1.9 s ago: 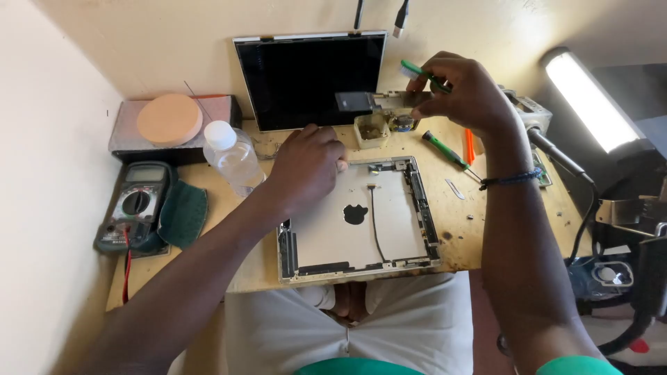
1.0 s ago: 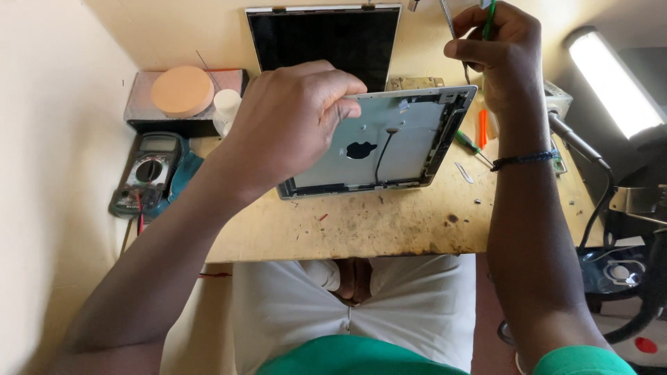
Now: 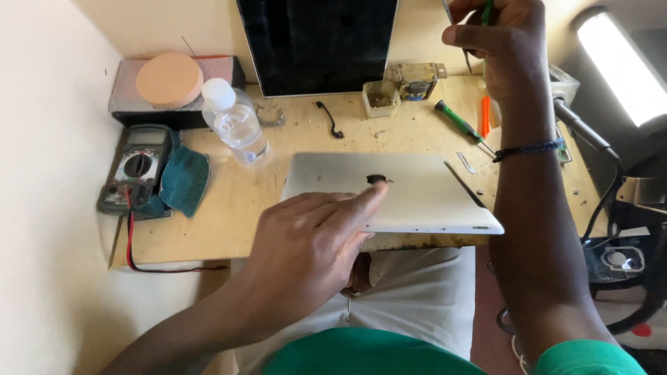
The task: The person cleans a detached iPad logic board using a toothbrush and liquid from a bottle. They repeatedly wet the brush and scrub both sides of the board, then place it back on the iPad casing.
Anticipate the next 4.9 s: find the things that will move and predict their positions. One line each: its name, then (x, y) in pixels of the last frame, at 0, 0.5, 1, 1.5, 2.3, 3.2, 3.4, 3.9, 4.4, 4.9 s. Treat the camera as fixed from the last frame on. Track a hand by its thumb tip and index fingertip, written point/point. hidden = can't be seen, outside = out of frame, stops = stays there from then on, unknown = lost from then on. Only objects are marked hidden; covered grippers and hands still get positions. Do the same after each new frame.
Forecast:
long narrow logic board: (451, 18) (462, 55) (464, 60) (382, 102) (370, 156) stops
green toothbrush: (487, 12) (482, 21) (484, 22) (433, 69) (377, 135) (418, 87) (412, 80) (382, 98) (379, 85) (387, 103)
clear plastic bottle with white cap: (236, 123) (236, 123) (236, 123) (236, 123) (236, 123) (236, 123) (236, 123) (253, 111) (297, 72) (304, 91)
left hand: (368, 233)/(383, 186) (372, 242)/(377, 231) (372, 243)/(378, 224) (340, 150)/(345, 146) (339, 136)/(345, 134) (338, 107)/(345, 95) (192, 33)/(190, 9) (288, 128)/(264, 83) (330, 80)/(307, 27) (318, 106)/(333, 62)
right hand: (445, 40)/(459, 19) (442, 44)/(463, 20) (441, 43)/(463, 22) (426, 113)/(415, 91) (386, 163)/(377, 141) (433, 97)/(421, 85) (427, 92)/(419, 79) (394, 102)/(388, 96) (388, 91)/(382, 81) (398, 104)/(391, 96)

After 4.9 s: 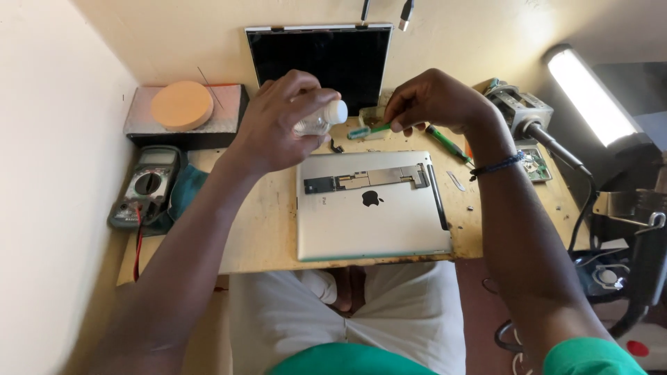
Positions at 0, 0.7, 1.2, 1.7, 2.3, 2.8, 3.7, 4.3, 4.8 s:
green toothbrush: (382, 128) (372, 141) stops
clear plastic bottle with white cap: (308, 118) (295, 107) (297, 97) stops
left hand: (320, 131)/(335, 93) (309, 124)/(343, 104) (310, 107)/(347, 99) (308, 108)/(346, 97) (311, 111)/(345, 96) (308, 108)/(343, 94) stops
right hand: (393, 129)/(386, 123) (383, 140)/(379, 136) stops

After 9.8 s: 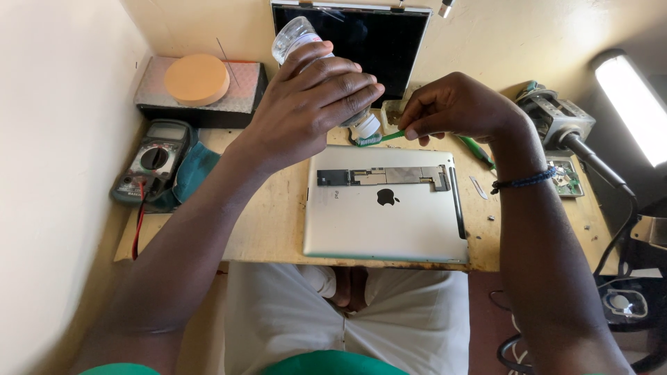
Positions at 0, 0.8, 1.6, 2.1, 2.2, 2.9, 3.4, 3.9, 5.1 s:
green toothbrush: (396, 134) (396, 135) (395, 148) (402, 153) (397, 155) (382, 158) (389, 165) (372, 165) (392, 159)
clear plastic bottle with white cap: (325, 77) (335, 100) (251, 128) (247, 114) stops
left hand: (335, 87)/(382, 84) (349, 120)/(362, 59) (256, 123)/(271, 63) (324, 191)/(329, 174) (324, 188)/(329, 172) (331, 185)/(335, 172) stops
right hand: (408, 136)/(400, 129) (409, 136)/(401, 129) (406, 148)/(399, 141) (413, 155)/(404, 144) (407, 156)/(400, 147) (386, 154)/(384, 149) (391, 157)/(388, 155) (375, 159)/(372, 156) (396, 151)/(391, 149)

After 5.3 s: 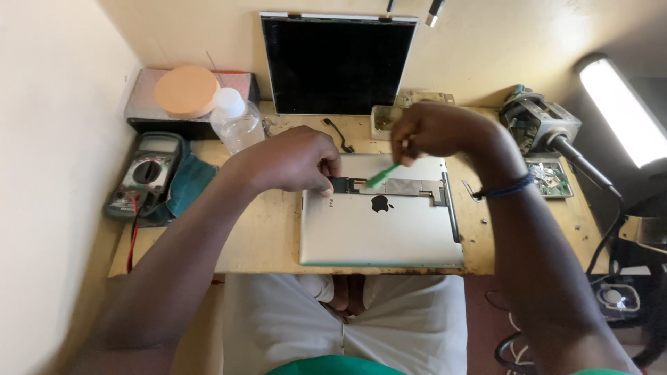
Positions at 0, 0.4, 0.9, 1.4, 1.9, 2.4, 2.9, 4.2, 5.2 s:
long narrow logic board: (380, 186) (381, 187) (382, 188) (376, 191) (373, 187) (357, 143) (348, 153) (347, 161) (343, 163)
green toothbrush: (392, 169) (397, 166) (408, 142) (415, 134) (410, 126) (414, 78) (392, 98) (400, 108) (408, 74)
left hand: (327, 195)/(331, 182) (327, 196)/(333, 181) (354, 194)/(349, 179) (364, 199)/(351, 183) (374, 197)/(366, 184) (362, 136)/(369, 128) (362, 132)/(369, 130) (367, 141)/(376, 133) (362, 145)/(384, 102)
right hand: (400, 161)/(396, 161) (404, 160)/(400, 162) (420, 144)/(414, 138) (424, 139)/(418, 132) (420, 128)/(411, 123) (419, 83)/(427, 80) (399, 92)/(402, 98) (405, 94)/(409, 103) (412, 75)/(419, 74)

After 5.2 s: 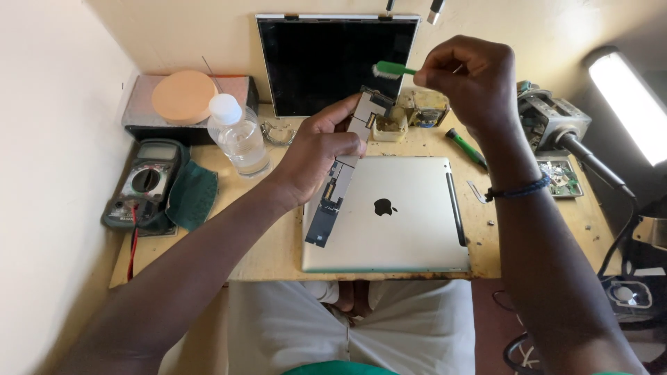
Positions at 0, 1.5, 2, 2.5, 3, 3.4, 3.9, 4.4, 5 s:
long narrow logic board: (344, 166) (361, 163) (356, 161) (353, 158) (358, 162) (360, 163) (347, 159) (353, 197) (359, 195)
green toothbrush: (410, 72) (393, 75) (400, 83) (410, 77) (401, 66) (400, 87) (416, 78) (415, 65) (405, 63)
left hand: (363, 148)/(385, 103) (373, 151)/(367, 82) (365, 142)/(359, 77) (364, 138)/(359, 73) (369, 144)/(364, 80) (372, 144)/(368, 78) (359, 136)/(359, 75) (378, 195)/(381, 182) (243, 42)/(232, 78)
right hand: (414, 73)/(421, 72) (397, 79)/(408, 77) (405, 84)/(416, 85) (415, 80)/(426, 81) (409, 65)/(416, 67) (403, 85)/(411, 85) (421, 79)/(434, 82) (420, 70)/(429, 70) (412, 72)/(414, 73)

